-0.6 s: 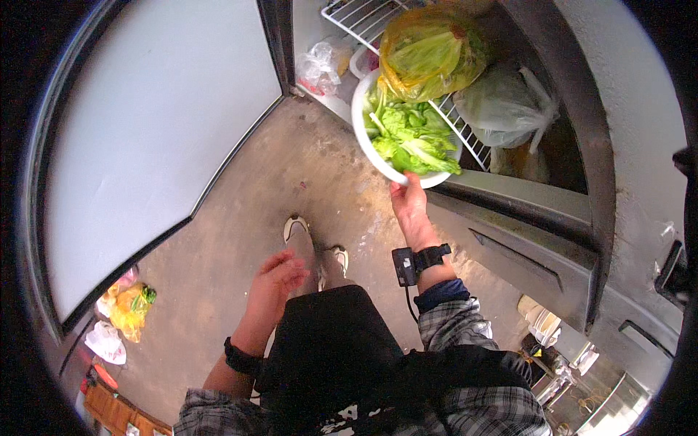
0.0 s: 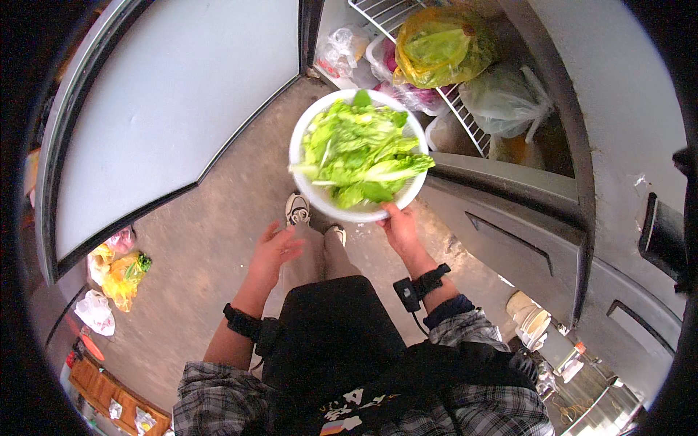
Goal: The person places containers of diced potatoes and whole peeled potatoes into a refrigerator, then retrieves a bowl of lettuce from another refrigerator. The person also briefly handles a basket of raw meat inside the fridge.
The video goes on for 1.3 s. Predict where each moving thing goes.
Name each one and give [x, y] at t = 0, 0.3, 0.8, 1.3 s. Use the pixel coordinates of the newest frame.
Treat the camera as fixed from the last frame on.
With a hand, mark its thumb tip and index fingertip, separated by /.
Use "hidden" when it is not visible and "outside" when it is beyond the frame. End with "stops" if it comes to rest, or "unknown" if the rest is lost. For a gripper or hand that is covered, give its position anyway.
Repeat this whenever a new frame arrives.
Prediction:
white colander of lettuce: [359, 155] [300, 220] [303, 217] [320, 233]
left hand: [290, 229]/[283, 224] [268, 264]/[273, 258] [266, 296]/[265, 279] [263, 345]/[246, 302]
right hand: [384, 203]/[383, 203] [344, 258]/[343, 255] [377, 265]/[377, 250] [369, 304]/[306, 276]

